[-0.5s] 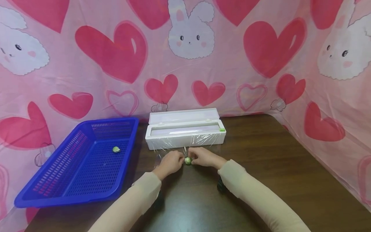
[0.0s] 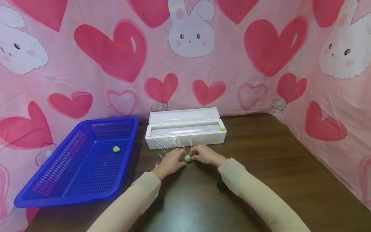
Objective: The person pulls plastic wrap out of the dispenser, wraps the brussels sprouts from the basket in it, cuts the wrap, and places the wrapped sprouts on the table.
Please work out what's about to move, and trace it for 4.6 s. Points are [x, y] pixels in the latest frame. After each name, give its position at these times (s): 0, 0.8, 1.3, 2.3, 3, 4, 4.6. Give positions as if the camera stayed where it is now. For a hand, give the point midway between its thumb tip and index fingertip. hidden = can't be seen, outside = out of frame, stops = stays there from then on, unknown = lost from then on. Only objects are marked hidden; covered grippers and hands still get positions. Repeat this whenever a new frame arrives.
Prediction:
sheet of clear plastic wrap: [187, 150] [186, 150] [187, 150] [188, 150] [191, 151] [178, 154] [178, 154]
left hand: [186, 161] [184, 159] [184, 159] [184, 159] [185, 155] [206, 133] [216, 131]
right hand: [190, 160] [191, 159] [192, 158] [193, 156] [198, 148] [219, 126] [219, 129]

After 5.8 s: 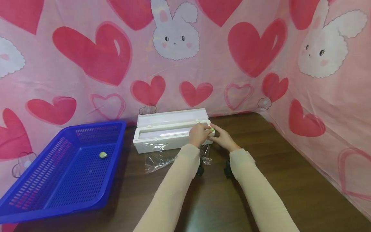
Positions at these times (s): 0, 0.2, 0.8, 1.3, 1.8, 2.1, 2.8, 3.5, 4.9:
green slide cutter of the dispenser: [212, 131] [212, 131] [211, 131] [209, 132] [200, 132] [197, 133] [160, 137] [142, 139] [139, 139]
left hand: [212, 130] [211, 129] [209, 131] [207, 131] [199, 133] [197, 133] [161, 137] [140, 139] [140, 140]

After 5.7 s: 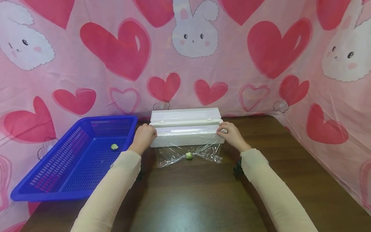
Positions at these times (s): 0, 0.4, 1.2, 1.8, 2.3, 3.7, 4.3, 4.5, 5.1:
sheet of clear plastic wrap: [189, 150] [190, 149] [191, 150] [190, 150] [191, 150] [189, 152] [189, 155] [189, 156] [189, 159]
left hand: [155, 137] [154, 136] [155, 135] [153, 137] [152, 137] [156, 151] [157, 162] [157, 164] [159, 169]
right hand: [218, 133] [219, 134] [219, 134] [219, 135] [220, 135] [224, 144] [226, 153] [225, 156] [223, 160]

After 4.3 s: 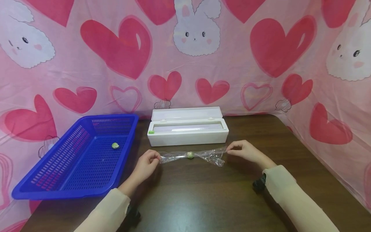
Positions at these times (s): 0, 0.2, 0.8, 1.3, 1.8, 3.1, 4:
left hand: [157, 161] [158, 163] [160, 168] [158, 169] [157, 168] [161, 168] [165, 165]
right hand: [228, 153] [227, 156] [224, 159] [223, 161] [223, 160] [225, 159] [226, 153]

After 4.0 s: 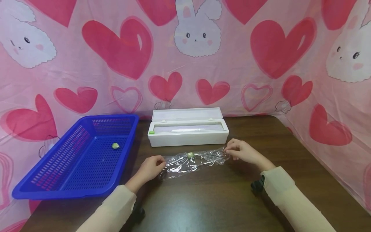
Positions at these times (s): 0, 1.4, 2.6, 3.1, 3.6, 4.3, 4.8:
left hand: [165, 165] [188, 159] [188, 158] [188, 159] [188, 161] [191, 163] [192, 164]
right hand: [226, 153] [194, 153] [193, 158] [194, 158] [193, 164] [196, 166] [196, 166]

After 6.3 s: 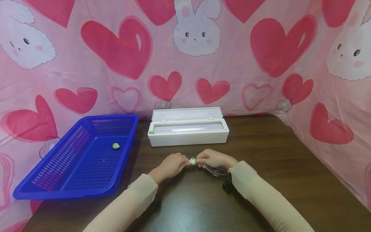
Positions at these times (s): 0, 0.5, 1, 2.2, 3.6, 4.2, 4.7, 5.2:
sheet of clear plastic wrap: [194, 162] [194, 162] [193, 162] [201, 169] [195, 159] [192, 161] [191, 162] [185, 166]
left hand: [189, 167] [189, 164] [187, 165] [191, 158] [189, 156] stops
right hand: [198, 166] [197, 166] [197, 166] [197, 166] [196, 160] [194, 166] [192, 162] [191, 166]

